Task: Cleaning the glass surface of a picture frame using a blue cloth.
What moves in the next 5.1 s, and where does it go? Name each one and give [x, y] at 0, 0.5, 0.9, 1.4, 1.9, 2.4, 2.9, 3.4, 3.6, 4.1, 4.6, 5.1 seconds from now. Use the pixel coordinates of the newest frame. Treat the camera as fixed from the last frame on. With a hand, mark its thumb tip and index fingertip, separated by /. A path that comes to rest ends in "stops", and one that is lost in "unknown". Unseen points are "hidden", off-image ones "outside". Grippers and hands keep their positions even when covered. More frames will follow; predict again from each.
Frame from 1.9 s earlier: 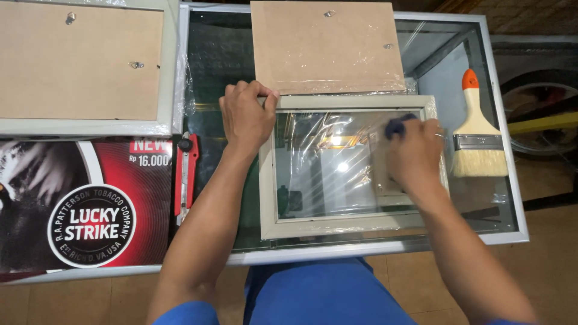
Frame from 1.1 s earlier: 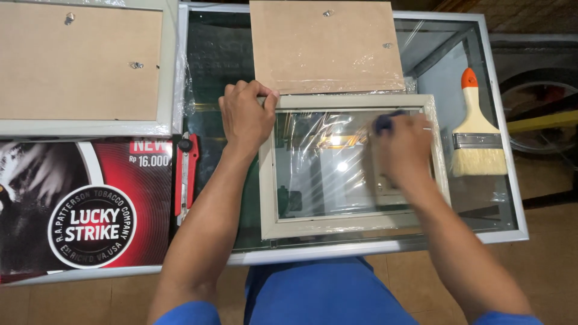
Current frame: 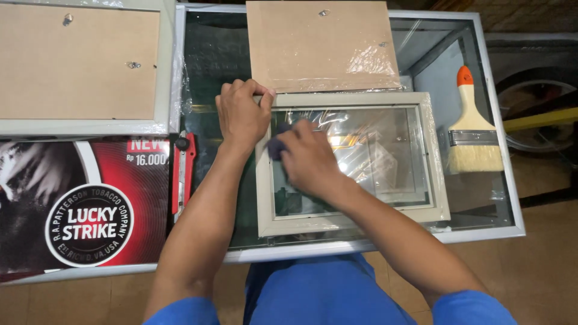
dark blue cloth: [279, 144] [351, 130] [334, 141] [292, 129] [315, 177] [288, 159] [403, 125] [367, 183] [291, 177] [390, 172] [344, 137] [283, 140]
right hand: [282, 154]/[278, 138] [350, 147]/[351, 134] [340, 155]/[336, 139] [293, 146]/[292, 128] [329, 191]/[313, 177] [292, 176]/[287, 159] [401, 136]/[395, 121] [380, 198]/[366, 181] [305, 199]/[288, 183] [393, 187]/[387, 173] [350, 152]/[342, 136] [282, 154]/[282, 136]

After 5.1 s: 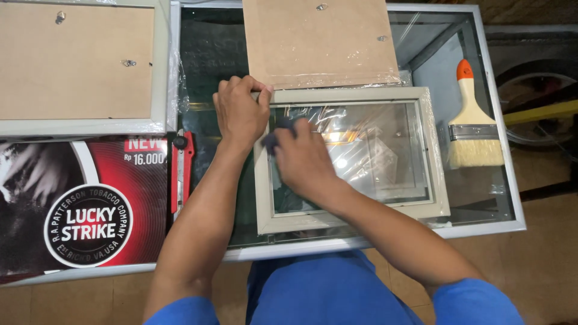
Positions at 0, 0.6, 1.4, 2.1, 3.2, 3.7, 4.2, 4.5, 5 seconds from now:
dark blue cloth: [278, 136] [320, 129] [410, 121] [310, 157] [383, 108] [347, 132] [275, 117] [380, 113] [278, 121]
right hand: [278, 151]/[278, 132] [318, 143]/[319, 128] [411, 129]/[410, 118] [318, 173]/[306, 154] [376, 121]/[381, 102] [345, 148]/[339, 133] [276, 137]/[275, 119] [375, 125]/[379, 111] [278, 142]/[277, 126]

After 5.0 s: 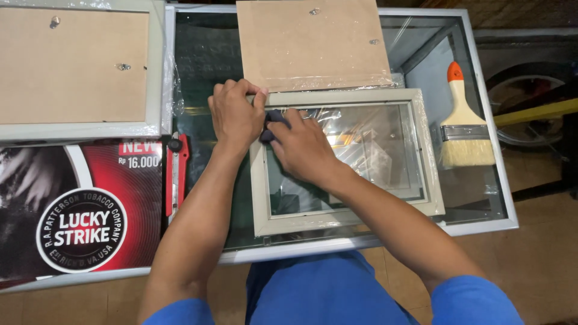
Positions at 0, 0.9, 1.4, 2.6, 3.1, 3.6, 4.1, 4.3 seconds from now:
dark blue cloth: [273, 124] [276, 113] [374, 185] [326, 132] [378, 136] [281, 134] [365, 123] [280, 123]
right hand: [274, 144]/[272, 129] [280, 130]/[274, 115] [393, 196]/[373, 192] [317, 156]/[317, 132] [379, 152]/[376, 138] [276, 155]/[268, 132] [352, 144]/[362, 115] [275, 155]/[268, 129]

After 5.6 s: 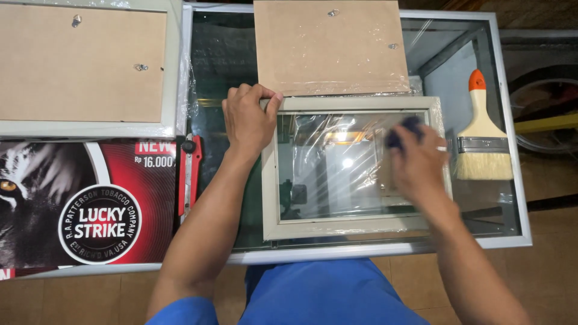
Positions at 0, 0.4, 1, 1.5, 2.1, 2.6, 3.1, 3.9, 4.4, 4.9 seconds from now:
dark blue cloth: [404, 131] [298, 126] [370, 128] [375, 131] [319, 144] [302, 133] [405, 129] [411, 123] [284, 133] [352, 145]
right hand: [394, 153]/[396, 130] [293, 157]/[288, 130] [361, 148]/[363, 125] [369, 151]/[367, 126] [323, 168]/[308, 141] [296, 160]/[292, 135] [390, 147]/[398, 125] [401, 142]/[408, 122] [294, 152]/[283, 129] [352, 165]/[348, 148]

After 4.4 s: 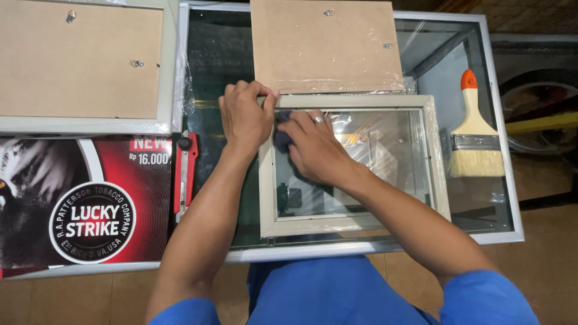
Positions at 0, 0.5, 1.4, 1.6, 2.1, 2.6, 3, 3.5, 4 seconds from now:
dark blue cloth: [283, 131] [350, 144] [287, 155] [333, 122] [292, 142] [390, 128] [283, 139] [379, 173] [376, 148]
right hand: [293, 150]/[282, 127] [350, 164]/[346, 146] [296, 168]/[283, 153] [341, 138]/[330, 119] [302, 156]/[288, 140] [389, 144]/[390, 121] [289, 149]/[277, 125] [389, 187]/[373, 163] [379, 162]/[384, 140]

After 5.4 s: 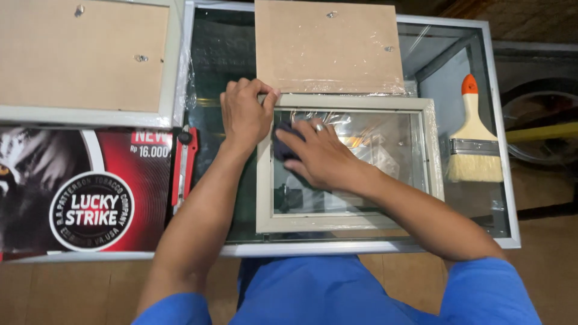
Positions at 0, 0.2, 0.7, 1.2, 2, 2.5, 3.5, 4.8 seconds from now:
dark blue cloth: [286, 144] [298, 188] [352, 148] [347, 148] [309, 115] [422, 113] [367, 119] [411, 145]
cream picture frame with glass pane: [350, 163] [346, 163] [356, 164] [356, 164] [348, 163] [344, 157] [335, 162] [333, 162]
left hand: [276, 95]/[270, 97] [276, 94]/[268, 95] [340, 144]/[328, 117] [361, 176]/[341, 134] [312, 135]/[296, 123] [410, 131]/[404, 120] [365, 141]/[350, 127] [410, 163]/[396, 148]
right hand: [290, 165]/[279, 133] [317, 202]/[291, 182] [344, 153]/[359, 134] [360, 142]/[354, 139] [421, 103]/[407, 99] [444, 95]/[426, 92] [412, 112]/[402, 101] [405, 113]/[398, 98]

